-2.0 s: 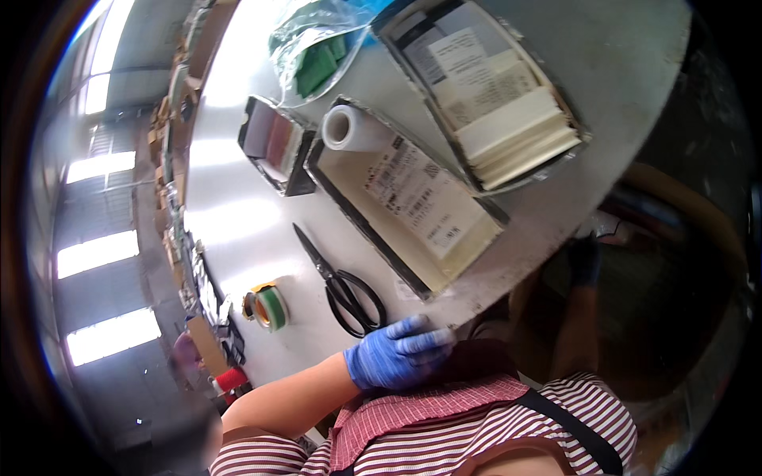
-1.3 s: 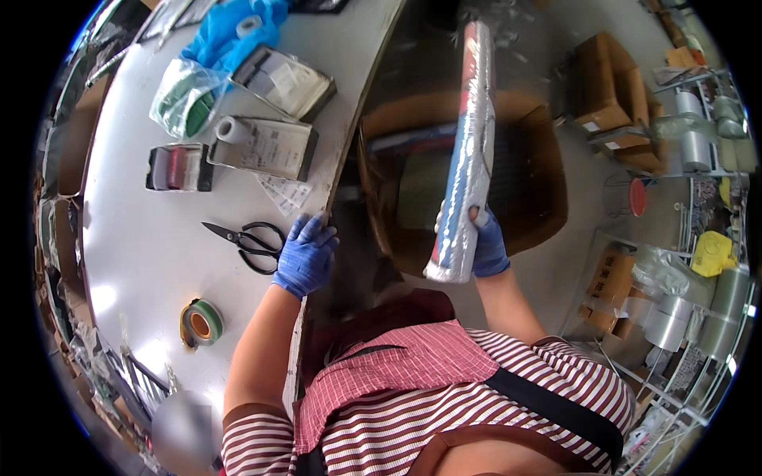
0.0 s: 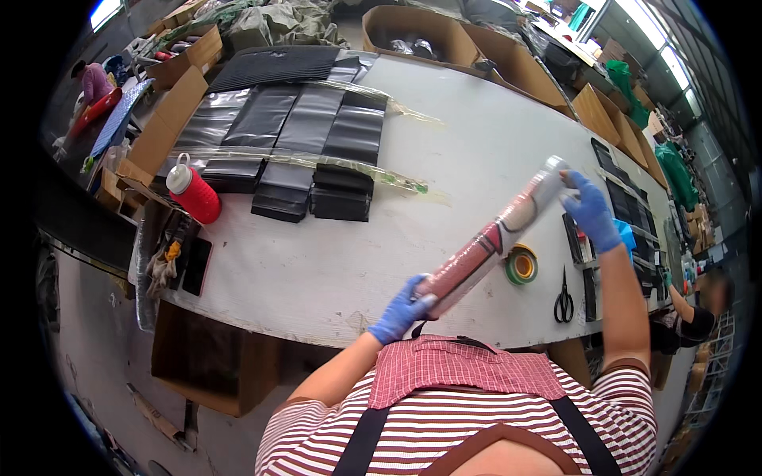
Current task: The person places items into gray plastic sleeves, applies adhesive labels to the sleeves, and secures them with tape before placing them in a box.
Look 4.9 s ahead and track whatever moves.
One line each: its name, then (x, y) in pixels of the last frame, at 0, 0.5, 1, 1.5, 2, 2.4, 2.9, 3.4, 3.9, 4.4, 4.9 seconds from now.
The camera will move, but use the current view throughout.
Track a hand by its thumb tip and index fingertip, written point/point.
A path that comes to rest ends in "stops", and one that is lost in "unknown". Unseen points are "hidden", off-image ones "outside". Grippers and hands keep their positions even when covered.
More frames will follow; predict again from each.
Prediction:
rolled pink patterned mat in clear wrap: (491, 242) (481, 218) (493, 211) (475, 227) (490, 268) (526, 303) (512, 311) (497, 330) (505, 343) (501, 285) (463, 285)
gray plastic sleeve: (298, 140) (310, 130) (313, 125) (314, 119) (433, 162) (510, 198) (534, 229) (518, 211) (529, 210) (520, 187) (488, 165)
left hand: (437, 303)/(432, 281) (292, 188)/(296, 175) (285, 177)/(286, 176) (267, 122)/(270, 123) unknown
right hand: (565, 197)/(563, 173) (472, 260)/(489, 228) (493, 248)/(513, 225) (462, 247)/(496, 222) (489, 288)/(505, 268) (520, 341)/(539, 312) (515, 371)/(534, 335) (504, 378)/(517, 347) (507, 369)/(513, 337) (494, 308)/(510, 286) (489, 240)/(488, 243)

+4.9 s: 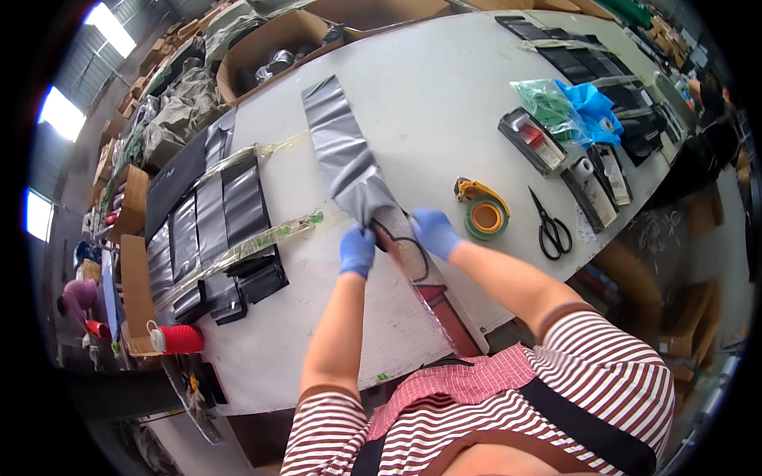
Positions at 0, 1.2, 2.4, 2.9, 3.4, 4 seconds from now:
gray plastic sleeve: (348, 157) (377, 204) (371, 208) (395, 203) (393, 212) (397, 217)
small white paper slip: hidden hidden (530, 144) (443, 309) (433, 294) hidden
left hand: (378, 231)/(375, 235) (379, 309)/(379, 311) (389, 311)/(382, 313) (416, 317)/(412, 309) (424, 311)/(419, 308) (417, 289)/(419, 298)
right hand: (419, 218)/(423, 220) (602, 201)/(600, 199) (540, 146)/(542, 147) (451, 303)/(450, 303) (435, 285)/(432, 283) (422, 320)/(420, 315)

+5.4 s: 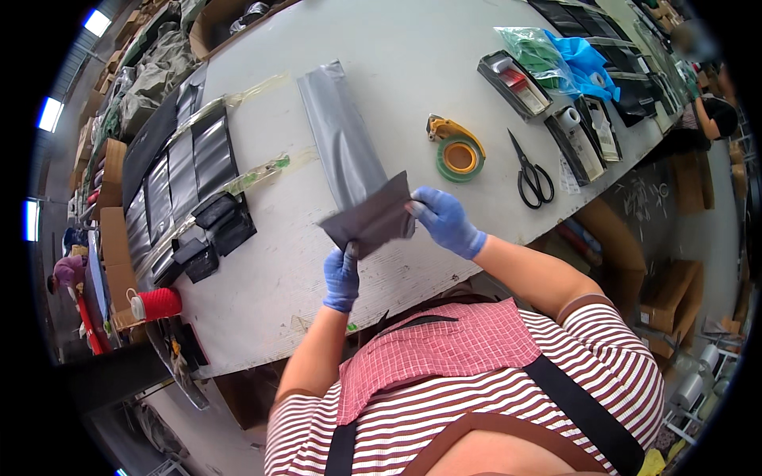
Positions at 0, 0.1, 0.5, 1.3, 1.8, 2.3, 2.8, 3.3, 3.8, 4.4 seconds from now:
gray plastic sleeve: (348, 155) (350, 168) (339, 156) (350, 168) (359, 174) stops
white printed shipping label: hidden hidden hidden (569, 146) (573, 137) (495, 178) (470, 169) (478, 193) (436, 199) (363, 151)
left hand: (358, 245)/(361, 243) (355, 249)/(359, 259) (382, 205)/(357, 181) (376, 216)/(343, 182) (464, 192)/(448, 168) (503, 195)/(494, 190) (484, 194)/(473, 190) (466, 204)/(458, 183) (402, 191)/(405, 193) (348, 180)/(352, 167)
right hand: (411, 209)/(409, 208) (397, 205)/(400, 207) (391, 213)/(394, 213) (569, 161)/(568, 158) (564, 162)/(564, 158) (519, 202)/(512, 200) (528, 198)/(513, 205) (504, 203)/(494, 211) (501, 218)/(502, 214) (527, 274)/(532, 275)

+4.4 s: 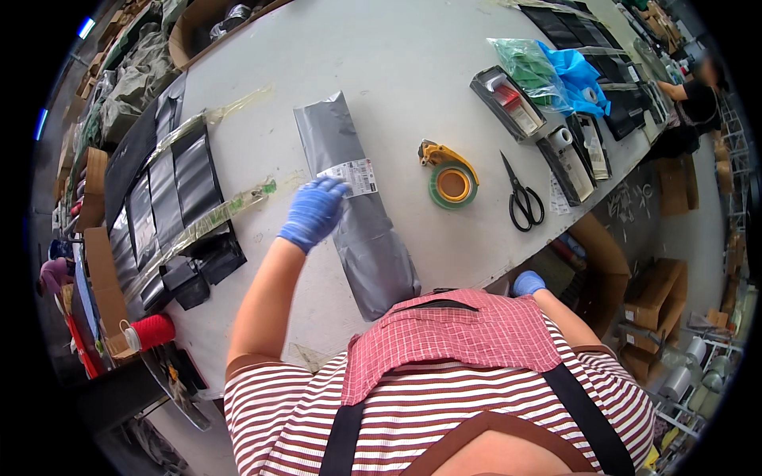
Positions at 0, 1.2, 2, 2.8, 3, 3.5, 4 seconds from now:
gray plastic sleeve: (356, 205) (356, 205) (338, 209) (310, 210) (308, 209) (297, 198) (304, 180)
white printed shipping label: (349, 180) (335, 218) (327, 206) (302, 187) (302, 193) (290, 188) (270, 166)
yellow tape dispenser with green tape: (450, 177) (445, 274) (411, 265) (376, 251) (353, 256) (412, 204) (414, 173)
left hand: (335, 209)/(338, 195) (413, 274)/(428, 281) (365, 282)/(333, 251) (315, 276)/(297, 262) (333, 277)/(298, 253) (323, 243)/(279, 234) (328, 199)/(322, 179)
right hand: (514, 286)/(518, 287) (459, 276)/(449, 236) (425, 272)/(418, 242) (404, 260)/(379, 231) (369, 259)/(352, 240) (405, 195)/(404, 190) (361, 269)/(352, 246)

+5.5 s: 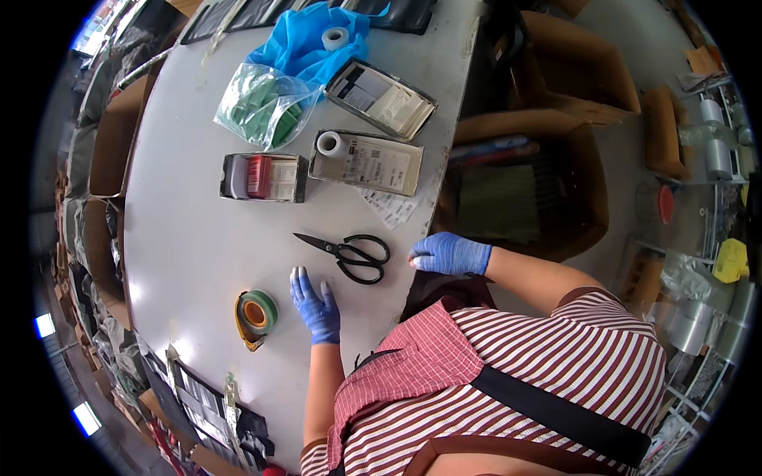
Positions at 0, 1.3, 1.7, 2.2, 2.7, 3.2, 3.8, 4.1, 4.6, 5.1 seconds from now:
rolled red and cream mat in clear wrap: (497, 156) (497, 156) (498, 162) (496, 168) (544, 196) (483, 244) (347, 418) (256, 421) (240, 345) (243, 342)
left hand: (322, 285)/(300, 268) (440, 273)/(452, 262) (435, 260)/(437, 255) (437, 259)/(436, 255) (443, 262)/(445, 255) (434, 234)/(427, 166) (306, 449)/(282, 428) (332, 424)/(322, 411) (239, 432)/(235, 430) (256, 422)/(253, 421)
right hand: (415, 265)/(413, 261) (466, 228)/(466, 228) (440, 173)/(443, 173) (464, 188)/(459, 187) (545, 220)/(532, 213) (540, 349)/(524, 331) (439, 342)/(411, 323) (160, 384)/(150, 385) (287, 356)/(257, 346) (287, 360)/(258, 351)

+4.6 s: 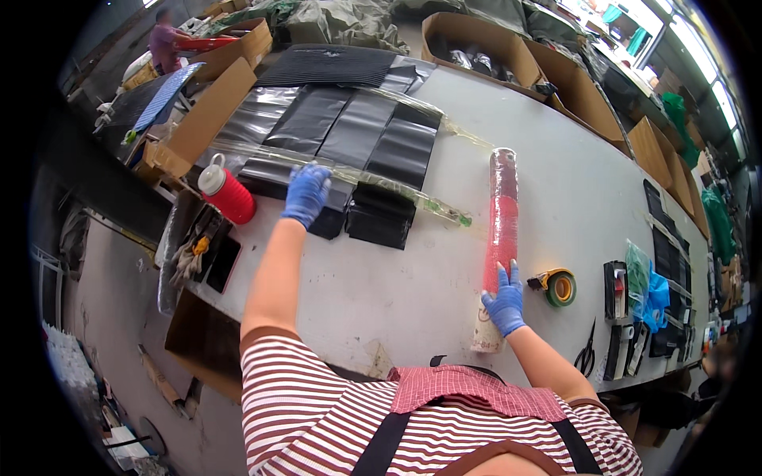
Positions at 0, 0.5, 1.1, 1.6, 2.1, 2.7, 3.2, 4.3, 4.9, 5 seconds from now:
rolled red and cream mat in clear wrap: (501, 244) (503, 247) (507, 253) (507, 248) (564, 315) (514, 376) (520, 386) (480, 304) hidden hidden
gray plastic sleeve: (348, 145) (346, 155) (361, 136) (350, 28) (515, 148) (486, 202) (504, 223) (508, 203) (524, 238) (527, 241)
left hand: (331, 182)/(332, 175) (318, 204)/(319, 199) (314, 184)/(318, 182) (157, 9)/outside (482, 214)/(490, 209) (477, 299)/(477, 292) (498, 301)/(499, 295) (465, 276)/(460, 278) (489, 316)/(483, 320) (481, 317)/(473, 321)
right hand: (485, 295)/(500, 264) (490, 299)/(503, 269) (531, 257)/(551, 251) (500, 259)/(527, 239) (565, 346)/(576, 311) (519, 416)/(537, 380) (530, 426)/(538, 389) (504, 286)/(506, 285) (520, 325)/(515, 325) (519, 330)/(512, 330)

